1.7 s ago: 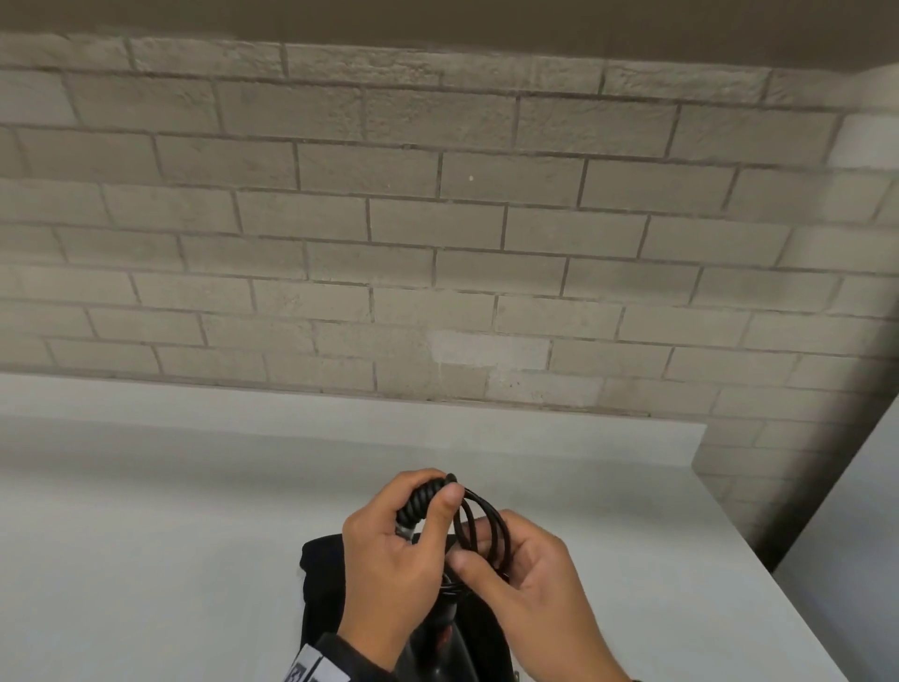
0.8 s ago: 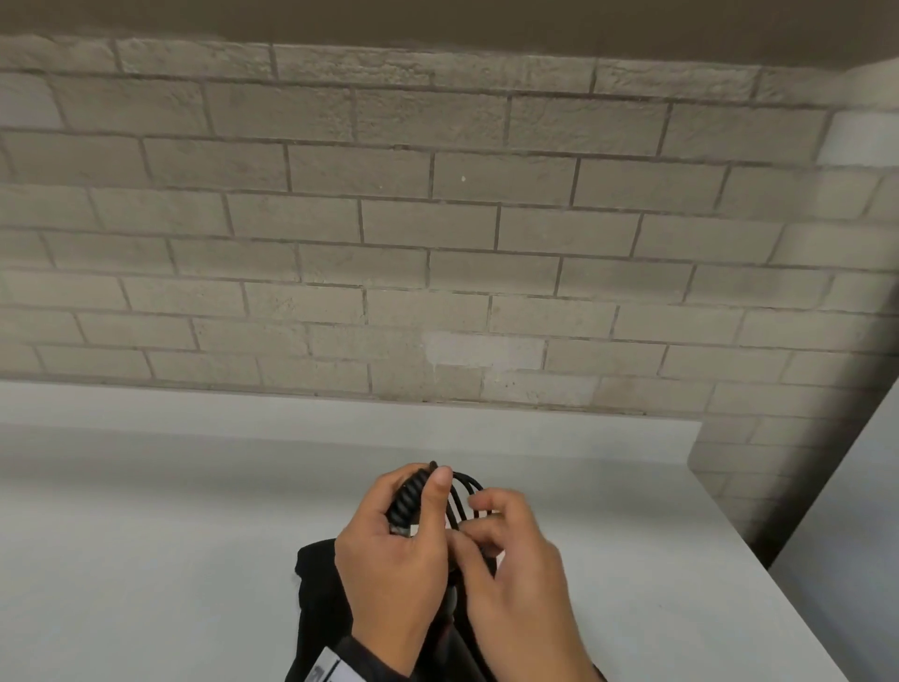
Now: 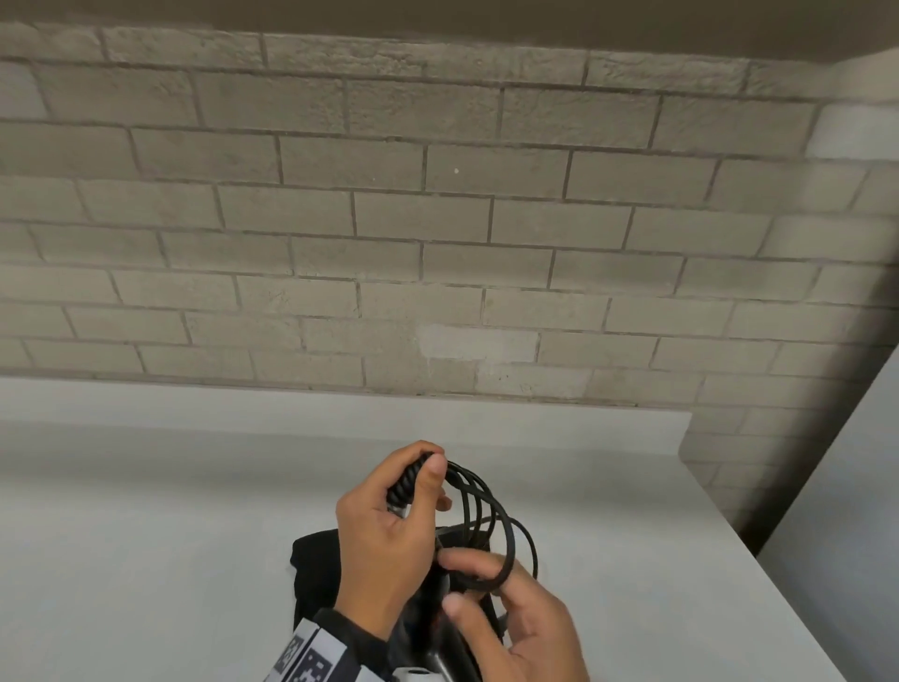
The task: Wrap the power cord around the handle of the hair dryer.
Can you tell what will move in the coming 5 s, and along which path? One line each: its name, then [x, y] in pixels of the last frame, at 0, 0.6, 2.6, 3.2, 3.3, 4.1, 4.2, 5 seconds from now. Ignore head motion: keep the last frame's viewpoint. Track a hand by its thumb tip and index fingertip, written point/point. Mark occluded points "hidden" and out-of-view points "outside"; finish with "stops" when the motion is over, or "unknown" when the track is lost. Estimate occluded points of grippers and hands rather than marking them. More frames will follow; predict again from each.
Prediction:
black hair dryer: [426, 629] [430, 627] [426, 632] [429, 646] [431, 649] [433, 640] [432, 636] [436, 632]
black power cord: [466, 503] [466, 504] [458, 511] [466, 518] [468, 520] [458, 511] [460, 511] [448, 493]
left hand: [442, 461]/[447, 459] [441, 466]/[449, 458] [447, 472]/[450, 463] [483, 510]/[469, 474] [499, 540]/[476, 481] [458, 472]/[456, 474] [460, 471]/[461, 470] [455, 475]/[439, 454]
right hand: [435, 616]/[441, 566] [628, 594]/[597, 564] outside [507, 483]/[503, 481] [495, 454]/[490, 459] [448, 567]/[450, 555] [453, 554]/[456, 544] [473, 514]/[472, 495]

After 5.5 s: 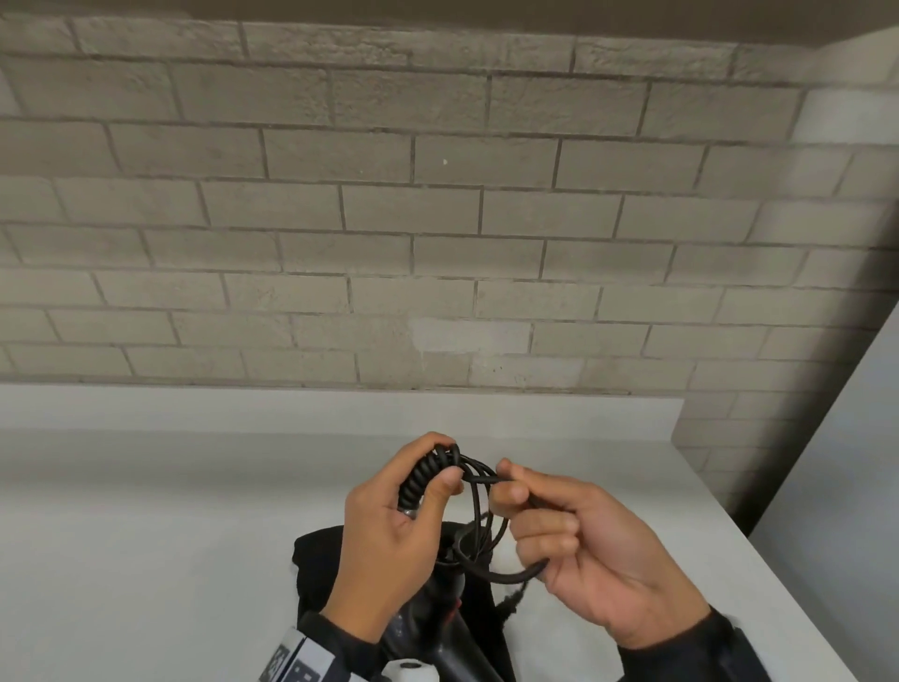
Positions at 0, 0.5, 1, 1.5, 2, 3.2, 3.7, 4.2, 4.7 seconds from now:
black hair dryer: [438, 629] [436, 628] [427, 615] [432, 603] [426, 601] [438, 621] [435, 631] [436, 633] [443, 634]
black power cord: [464, 499] [472, 502] [454, 486] [456, 484] [449, 483] [463, 497] [466, 522] [453, 517] [461, 496]
left hand: [458, 465]/[458, 441] [462, 472]/[462, 449] [424, 455]/[427, 438] [429, 457]/[429, 436] [433, 459]/[434, 443] [454, 474]/[454, 455] [479, 525]/[473, 492] [455, 505]/[448, 475] [466, 479]/[450, 439]
right hand: [510, 479]/[509, 468] [503, 576]/[499, 482] [569, 534]/[557, 523] [611, 522]/[629, 515] [446, 592]/[440, 567] [500, 544]/[493, 537] [492, 436]/[485, 435] [490, 480]/[457, 488] [464, 523]/[458, 531]

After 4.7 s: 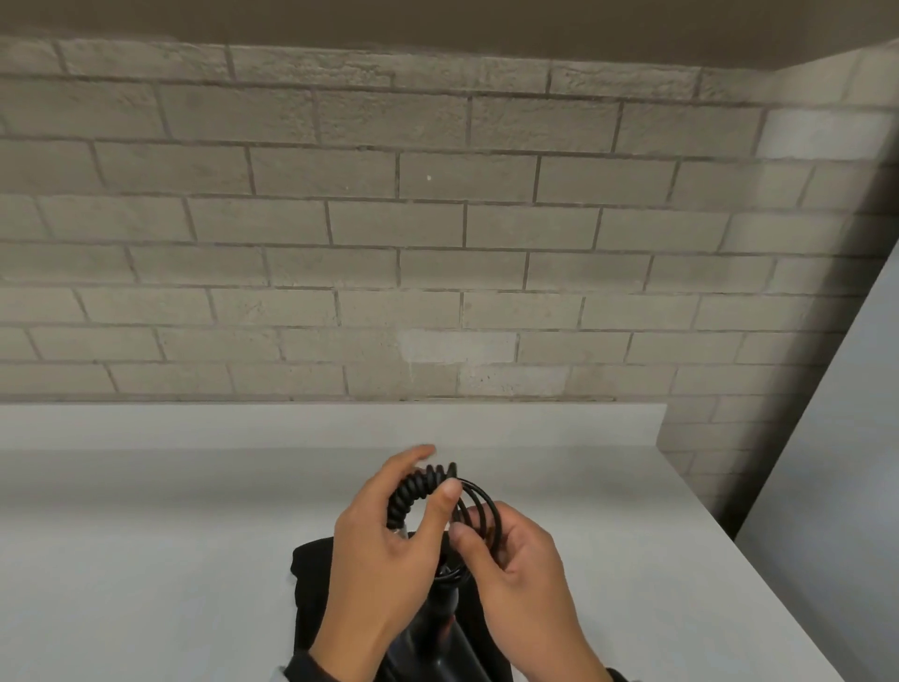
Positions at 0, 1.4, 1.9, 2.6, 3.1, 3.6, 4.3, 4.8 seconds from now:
black power cord: [449, 503] [439, 506] [435, 501] [465, 516] [452, 511] [456, 514] [490, 524] [459, 516]
left hand: [454, 486]/[438, 447] [449, 481]/[437, 486] [446, 486]/[416, 486] [480, 513]/[469, 448] [467, 511]/[442, 472] [457, 528]/[438, 484] [495, 530]/[476, 493] [461, 524]/[438, 479]
right hand: [453, 530]/[447, 538] [434, 561]/[450, 520] [436, 552]/[434, 528] [491, 500]/[501, 501] [485, 585]/[495, 502] [578, 513]/[548, 506] [637, 483]/[576, 462] [674, 510]/[644, 522]

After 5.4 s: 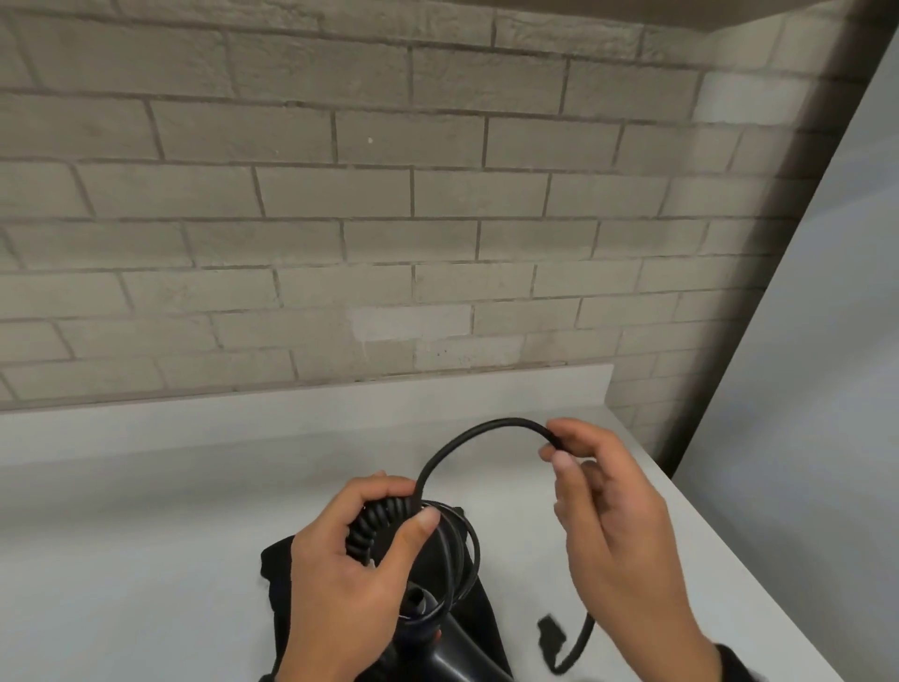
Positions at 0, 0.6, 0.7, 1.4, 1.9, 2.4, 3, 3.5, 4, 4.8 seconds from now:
black hair dryer: [431, 650] [457, 652] [460, 655] [485, 668] [485, 657] [475, 653] [468, 657] [459, 650] [461, 657] outside
black power cord: [426, 523] [434, 519] [439, 516] [455, 503] [478, 517] [508, 524] [481, 522] [451, 512] [447, 521] [484, 554]
left hand: [446, 521]/[423, 502] [463, 504]/[436, 487] [457, 512]/[442, 487] [480, 495]/[456, 478] [479, 506]/[463, 483] [481, 495]/[486, 470] [455, 487]/[445, 467] [437, 483]/[428, 468] [439, 496]/[437, 470] [507, 571]/[484, 514]
right hand: [558, 464]/[544, 434] [478, 519]/[432, 535] [447, 563]/[434, 536] [472, 571]/[469, 521] [548, 515]/[552, 504] [631, 610]/[579, 482] [585, 547]/[570, 557] [661, 537]/[639, 541] [581, 668]/[586, 598] [514, 470]/[507, 483]

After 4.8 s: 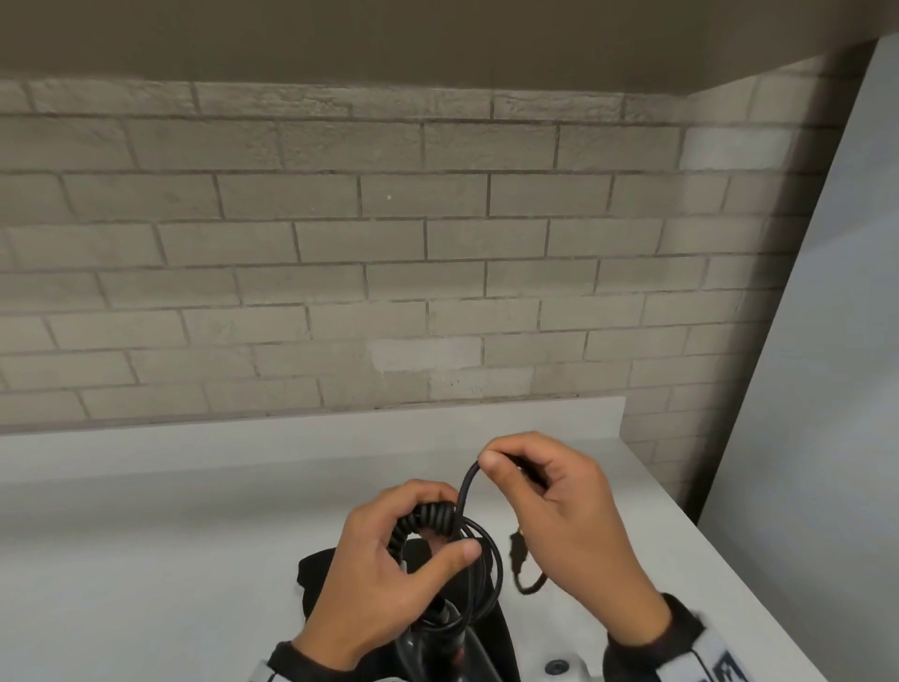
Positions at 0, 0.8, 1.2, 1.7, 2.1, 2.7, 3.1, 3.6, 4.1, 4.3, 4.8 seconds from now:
black hair dryer: [442, 652] [450, 649] [449, 637] [460, 646] [454, 642] [460, 640] [459, 642] [454, 639] [445, 641] [449, 650] [473, 667]
black power cord: [457, 534] [453, 523] [450, 510] [445, 510] [458, 515] [477, 519] [468, 513] [464, 517] [446, 512] [451, 521] [481, 547]
left hand: [477, 551]/[461, 504] [455, 499]/[450, 485] [447, 477]/[443, 474] [453, 497]/[442, 486] [467, 513]/[468, 471] [462, 500]/[456, 481] [451, 496]/[446, 472] [443, 497]/[436, 466] [432, 498]/[427, 474] [442, 511]/[442, 483] [498, 579]/[481, 524]
right hand: [484, 462]/[477, 473] [454, 579]/[445, 558] [458, 561]/[486, 515] [465, 542]/[476, 514] [491, 522]/[498, 503] [506, 482]/[507, 491] [475, 577]/[471, 576] [527, 597]/[508, 526] [599, 532]/[575, 532] [593, 546]/[578, 557] [588, 473]/[564, 474]

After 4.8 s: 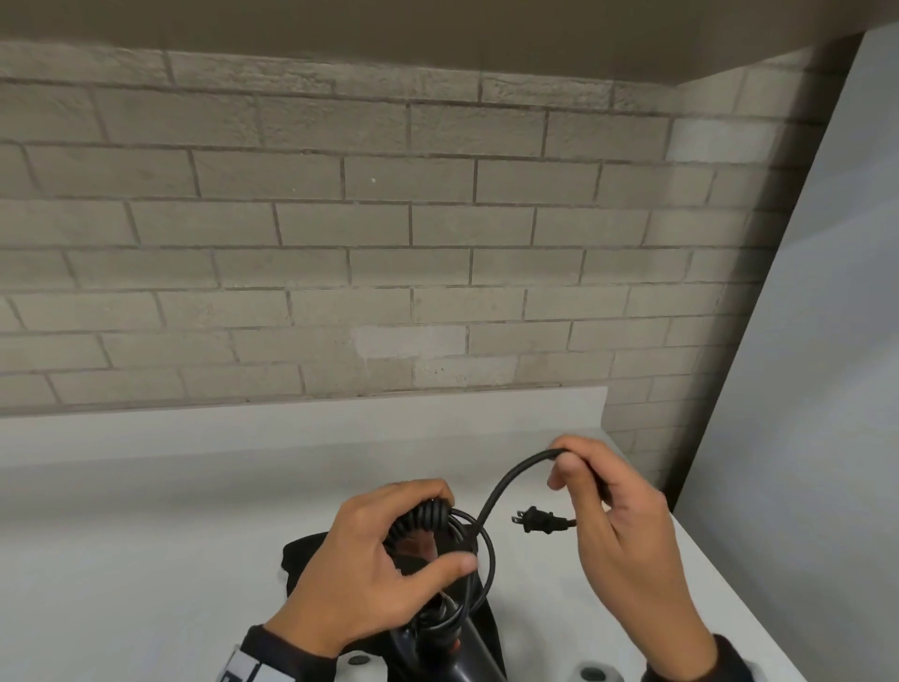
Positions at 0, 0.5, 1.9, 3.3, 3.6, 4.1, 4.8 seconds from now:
black hair dryer: [445, 650] [451, 644] [432, 659] [461, 657] [466, 657] stops
black power cord: [457, 532] [457, 529] [464, 518] [477, 547] [478, 537] [466, 532] [460, 532]
left hand: [473, 564]/[458, 509] [457, 515]/[454, 513] [474, 507]/[464, 511] [508, 600]/[470, 537] [486, 530]/[474, 531] [469, 523]/[470, 512] [467, 513]/[476, 520]
right hand: [564, 459]/[541, 460] [508, 532]/[499, 532] [425, 618]/[472, 509] [785, 411]/[752, 405] [777, 366]/[739, 346] [621, 466]/[617, 426] [458, 543]/[440, 538]

